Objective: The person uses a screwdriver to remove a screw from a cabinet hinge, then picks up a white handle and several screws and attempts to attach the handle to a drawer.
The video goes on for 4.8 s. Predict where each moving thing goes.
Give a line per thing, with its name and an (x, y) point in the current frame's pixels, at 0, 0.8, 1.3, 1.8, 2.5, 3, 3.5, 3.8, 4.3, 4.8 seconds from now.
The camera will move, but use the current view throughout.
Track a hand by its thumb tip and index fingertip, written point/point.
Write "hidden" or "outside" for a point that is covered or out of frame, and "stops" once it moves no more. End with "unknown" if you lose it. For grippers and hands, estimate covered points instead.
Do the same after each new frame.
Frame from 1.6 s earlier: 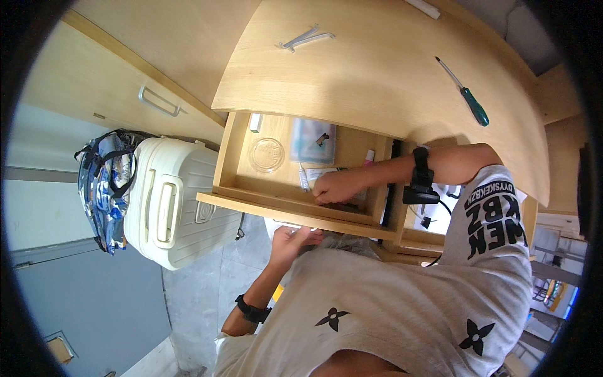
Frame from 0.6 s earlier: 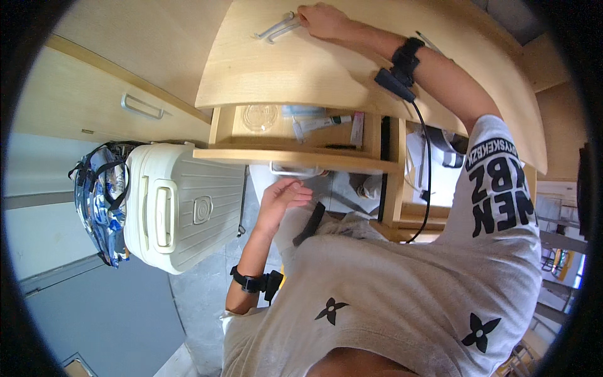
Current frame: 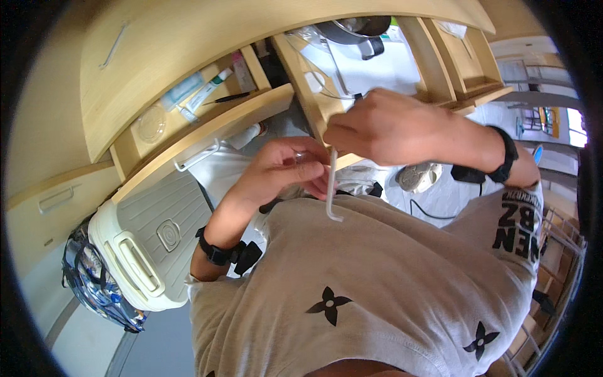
white metal drawer handle: (331, 187) (359, 165) (394, 147) (399, 139) (402, 127) stops
left hand: (321, 164)/(332, 159) (352, 165)/(356, 150) (372, 140)/(373, 138) (376, 131)/(381, 130) (383, 127)/(385, 129) (379, 124)/(384, 127) (380, 126)/(382, 125) (383, 126)/(385, 124) (382, 131)/(380, 128) (380, 125)/(379, 126)
right hand: (350, 147)/(347, 137) (400, 110)/(394, 96) (371, 100)/(366, 103) (366, 104)/(362, 106) (366, 100)/(362, 101) (365, 101)/(360, 101) (366, 106)/(362, 110) (370, 110)/(365, 112) (365, 112)/(362, 109) (367, 107)/(357, 112)

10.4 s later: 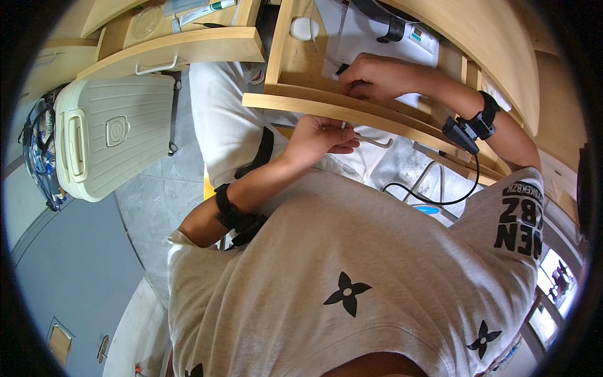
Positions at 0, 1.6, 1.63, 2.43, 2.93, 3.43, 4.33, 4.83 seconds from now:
left hand: (352, 129)/(354, 129) (347, 119)/(354, 118) (348, 119)/(354, 119) (348, 120)/(349, 118) (349, 123)/(347, 120) (345, 132)/(339, 118) (329, 176)/(331, 162) (342, 160)/(341, 153)
right hand: (354, 96)/(350, 93) (357, 91)/(356, 85) (356, 90)/(355, 85) (344, 93)/(346, 97) (342, 94)/(341, 96) (339, 99)/(337, 100) (351, 120)/(345, 120) (346, 121)/(354, 115)

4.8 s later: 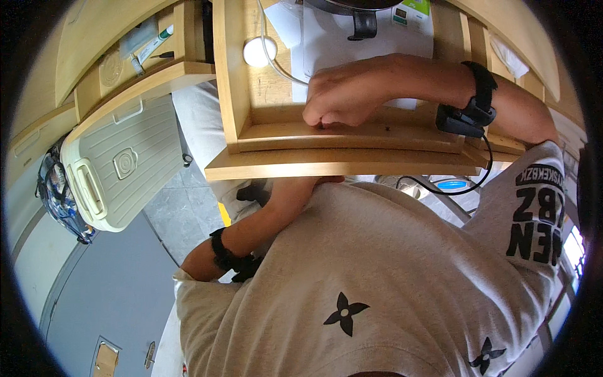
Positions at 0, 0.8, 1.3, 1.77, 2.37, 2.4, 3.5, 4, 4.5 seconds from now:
white metal drawer handle: hidden hidden (363, 146) (358, 134) hidden hidden hidden (358, 153) (363, 148)
green-handled screwdriver: hidden hidden hidden (310, 39) (351, 102) (365, 91) (362, 32) (380, 62) hidden
left hand: (332, 164)/(333, 154) (338, 154)/(338, 146) (333, 136)/(339, 129) (336, 126)/(342, 117) (329, 153)/(340, 151) (329, 153)/(340, 151) (332, 151)/(341, 145) (328, 142)/(341, 138) (346, 140)/(357, 135)

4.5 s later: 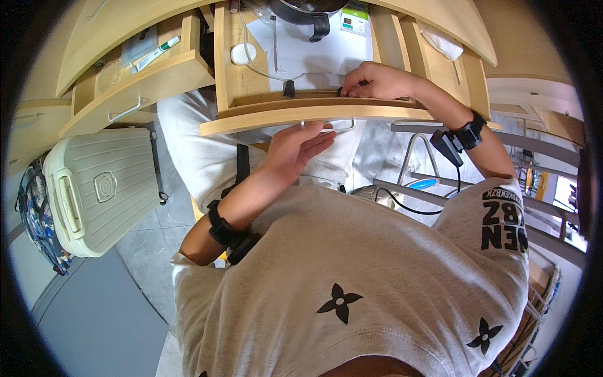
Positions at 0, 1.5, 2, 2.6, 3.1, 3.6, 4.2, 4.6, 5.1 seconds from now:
white metal drawer handle: (333, 129) (327, 126) (328, 128) (327, 131) (328, 130) (329, 135) (338, 138) (344, 139) (351, 142)
wide wooden drawer: (311, 64) (311, 64) (311, 64) (311, 64) (311, 64) (311, 64) (306, 78) (294, 91) (338, 58)
left hand: (317, 122)/(326, 121) (340, 122)/(351, 120) (334, 120)/(346, 116) (345, 127)/(354, 125) (346, 128)/(354, 130) (344, 135)/(350, 132) (149, 87)/(156, 70) (223, 115)/(239, 99) (364, 102)/(352, 109)
right hand: (352, 95)/(347, 94) (353, 95)/(351, 93) (352, 96)/(350, 94) (351, 97)/(355, 96) (352, 99)/(361, 98) (352, 102)/(366, 101) (372, 145)/(359, 117) (375, 157)/(356, 130) (414, 132)/(411, 130)

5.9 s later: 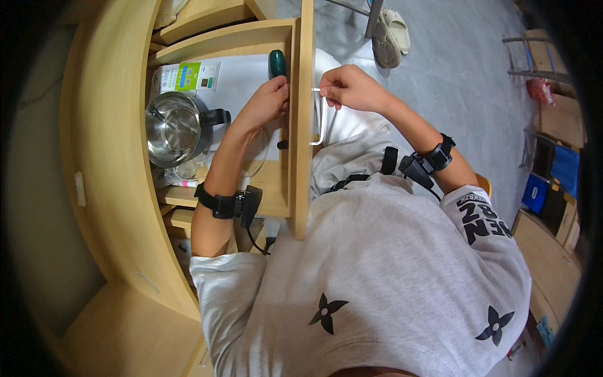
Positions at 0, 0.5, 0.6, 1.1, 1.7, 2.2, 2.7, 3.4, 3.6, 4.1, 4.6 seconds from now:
left hand: (295, 81)/(300, 91) (291, 86)/(297, 91) (292, 85)/(300, 88) (290, 84)/(298, 95) (291, 89)/(292, 94) (292, 88)/(288, 96) (291, 86)/(292, 96) (283, 95)/(286, 92) stops

